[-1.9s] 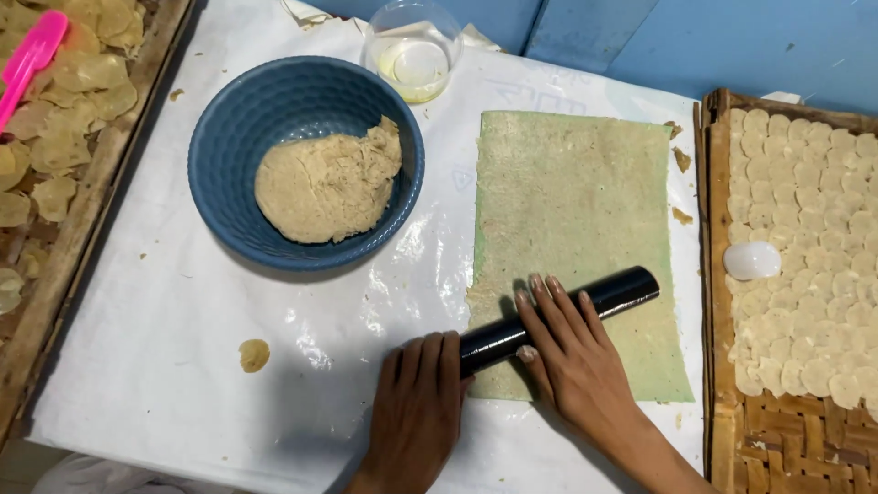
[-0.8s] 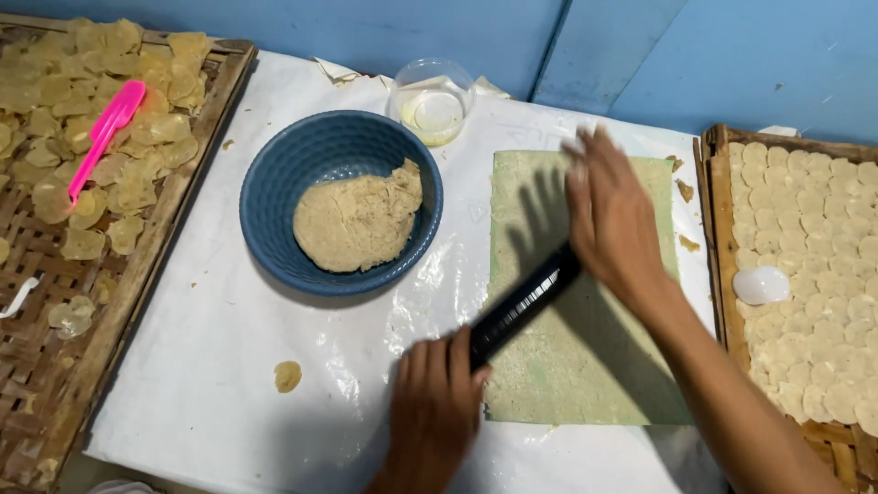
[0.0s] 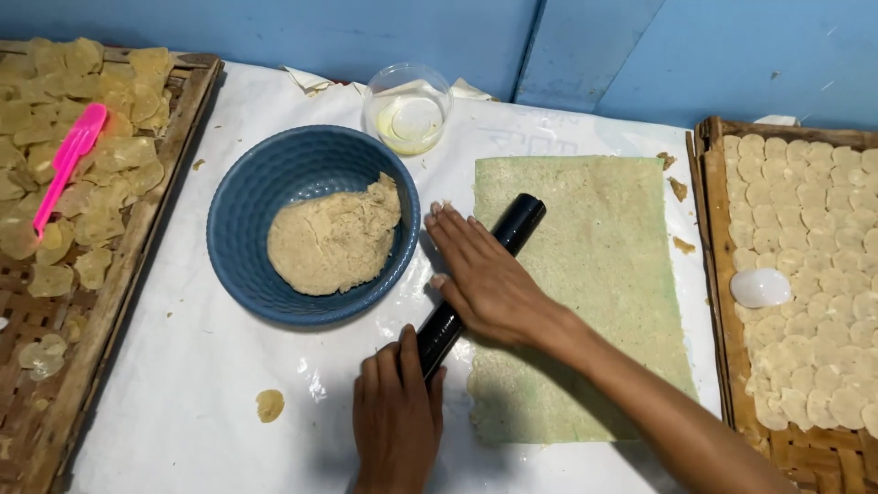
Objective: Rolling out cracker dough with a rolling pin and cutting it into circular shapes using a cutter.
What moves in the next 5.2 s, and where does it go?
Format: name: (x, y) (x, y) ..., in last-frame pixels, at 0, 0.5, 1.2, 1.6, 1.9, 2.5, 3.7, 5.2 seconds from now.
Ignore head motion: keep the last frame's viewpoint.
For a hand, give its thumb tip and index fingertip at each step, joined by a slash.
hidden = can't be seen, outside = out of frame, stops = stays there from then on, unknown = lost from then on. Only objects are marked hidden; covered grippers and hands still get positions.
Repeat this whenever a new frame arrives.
black rolling pin: (466, 295) (477, 304) (476, 310) (447, 301) (439, 299) (315, 376) (301, 369) (306, 371)
left hand: (442, 370)/(409, 329) (449, 403)/(415, 364) (471, 398)/(431, 352) (449, 384)/(407, 338) (430, 389)/(407, 345) (347, 466)/(328, 423) (345, 455)/(326, 416) (345, 448)/(327, 410)
right hand: (432, 278)/(429, 219) (556, 147)/(555, 131) (462, 313)/(457, 257) (408, 301)/(402, 273) (521, 303)/(495, 289) (448, 363)/(471, 302) (449, 437)/(466, 370) (438, 309)/(468, 251)

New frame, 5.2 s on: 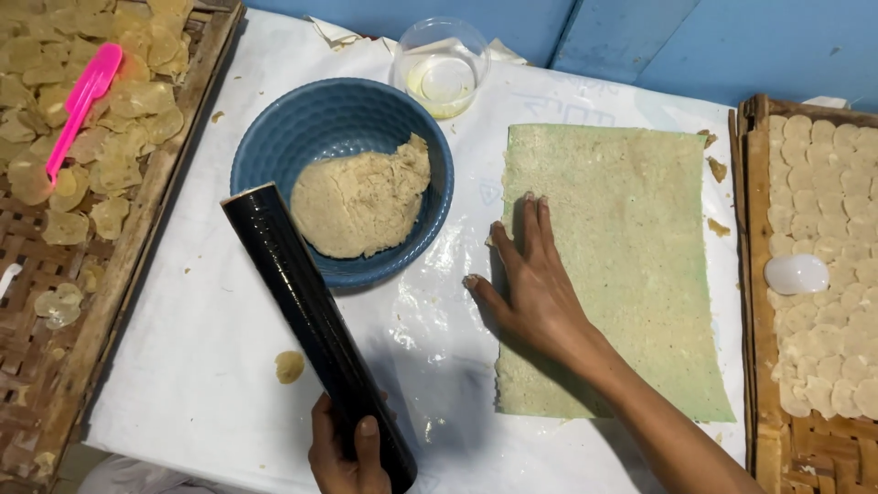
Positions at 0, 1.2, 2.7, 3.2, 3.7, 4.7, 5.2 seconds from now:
black rolling pin: (327, 343) (318, 335) (309, 340) (307, 349) (305, 358) (527, 349) (528, 320)
green sheet with rolled dough: (610, 268) (610, 268) (610, 268) (601, 299) (614, 311) (619, 346) (619, 346)
small dough scrap: hidden (586, 305) (516, 243) (520, 290) (520, 290) hidden hidden
right hand: (464, 284)/(495, 226) (585, 316)/(584, 295) (527, 248)/(518, 227) (547, 165)/(540, 161) (516, 176)/(531, 187) (553, 330)/(556, 273) (540, 277)/(559, 211)

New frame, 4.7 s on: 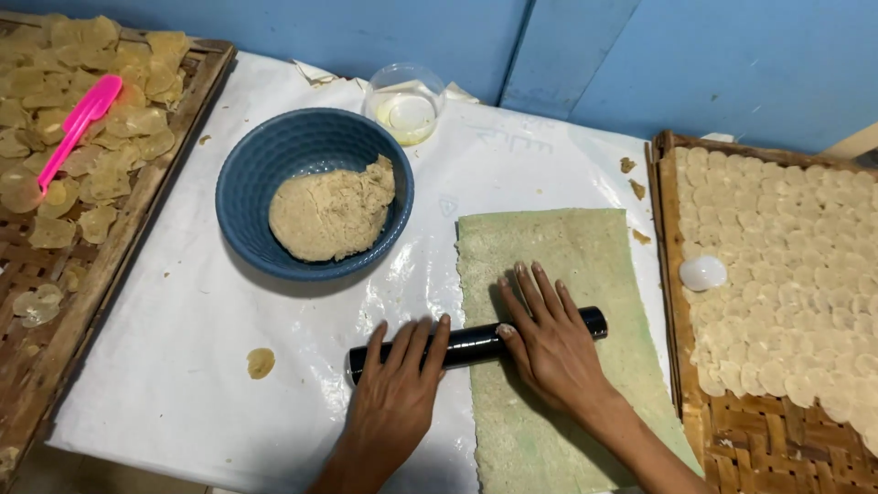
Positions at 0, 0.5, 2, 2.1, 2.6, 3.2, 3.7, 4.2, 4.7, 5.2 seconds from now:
black rolling pin: (477, 344) (478, 319) (482, 268) (482, 265) (502, 303) (506, 368) (504, 339) (487, 265) (498, 184) (474, 172)
left hand: (434, 370)/(441, 318) (456, 328)/(424, 275) (449, 276)/(433, 243) (444, 286)/(437, 243) (479, 309)/(462, 257) (459, 419)/(455, 372) (455, 359)/(446, 328) (449, 290)/(440, 249) (448, 262)/(448, 230) (438, 257)/(440, 230)
right hand: (499, 326)/(503, 276) (488, 279)/(505, 223) (493, 198)/(504, 168) (497, 186)/(507, 157) (499, 245)/(518, 209) (506, 436)/(515, 367) (512, 364)/(519, 317) (464, 228)/(473, 192) (468, 332)/(481, 293) (435, 351)/(459, 298)

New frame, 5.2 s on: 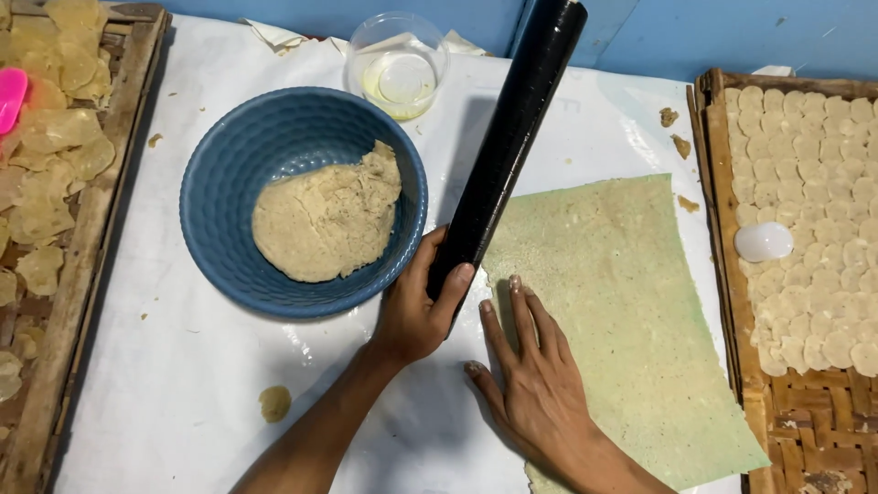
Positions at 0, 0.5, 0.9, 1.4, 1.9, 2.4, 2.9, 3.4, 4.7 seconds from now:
black rolling pin: (499, 158) (498, 148) (498, 151) (497, 154) (491, 173) (469, 163) (481, 168) (477, 203) (434, 196)
small white round cutter: (763, 242) (763, 242) (763, 242) (763, 242) (763, 242) (763, 242) (763, 242) (768, 242) (499, 220)
left hand: (464, 272)/(460, 233) (462, 271)/(458, 231) (462, 270)/(458, 230) (463, 273)/(459, 231) (402, 274)/(425, 217) (405, 272)/(410, 220) (456, 266)/(455, 221) (466, 279)/(444, 223) (469, 245)/(476, 202)
right hand: (465, 370)/(486, 305) (481, 391)/(493, 329) (463, 421)/(474, 347) (487, 423)/(478, 369) (377, 299)/(345, 249) (387, 270)/(377, 256) (472, 315)/(457, 279) (761, 261)/(784, 225) (491, 235)/(502, 198)

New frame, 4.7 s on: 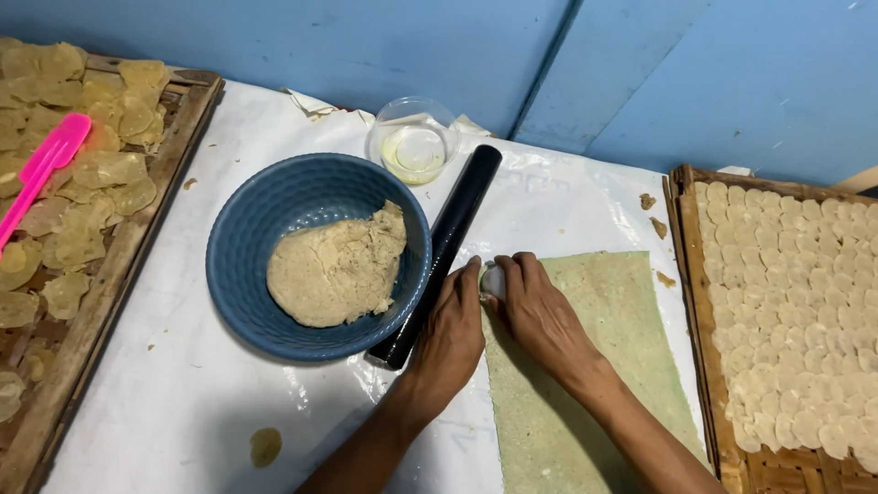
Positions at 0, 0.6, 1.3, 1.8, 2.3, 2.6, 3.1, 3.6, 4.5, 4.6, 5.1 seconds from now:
small white round cutter: (495, 281) (490, 278) (544, 278) (526, 265) (530, 272) (572, 278) (560, 266) (595, 257) (589, 269) (590, 269) (629, 277)
right hand: (490, 294)/(500, 262) (483, 288)/(504, 274) (540, 291)/(554, 262) (509, 270)/(543, 273) (519, 282)/(536, 261) (564, 289)/(585, 259) (543, 269)/(571, 274) (587, 263)/(602, 251) (578, 277)/(597, 271) (578, 277)/(595, 268) (617, 287)/(639, 261)

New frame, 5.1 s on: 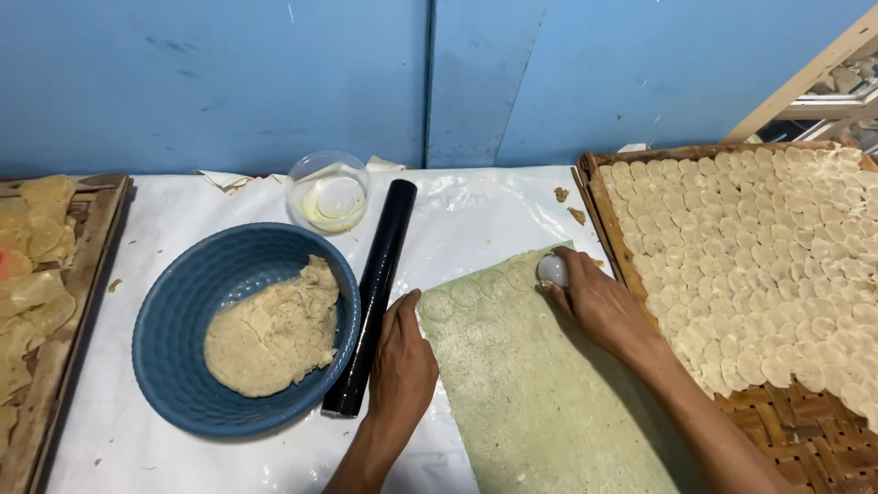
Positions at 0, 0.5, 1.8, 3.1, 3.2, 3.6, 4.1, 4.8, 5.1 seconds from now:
small white round cutter: (551, 270) (540, 265) (565, 259) (441, 333) (440, 331) (465, 319) (475, 323) (469, 319) (511, 311)
right hand: (542, 282)/(560, 252) (533, 271)/(551, 265) (558, 266)/(574, 258) (447, 348)/(449, 317) (445, 349)/(451, 319) (468, 334)/(475, 306) (476, 339)/(479, 307) (466, 333)/(472, 310) (510, 323)/(517, 298)

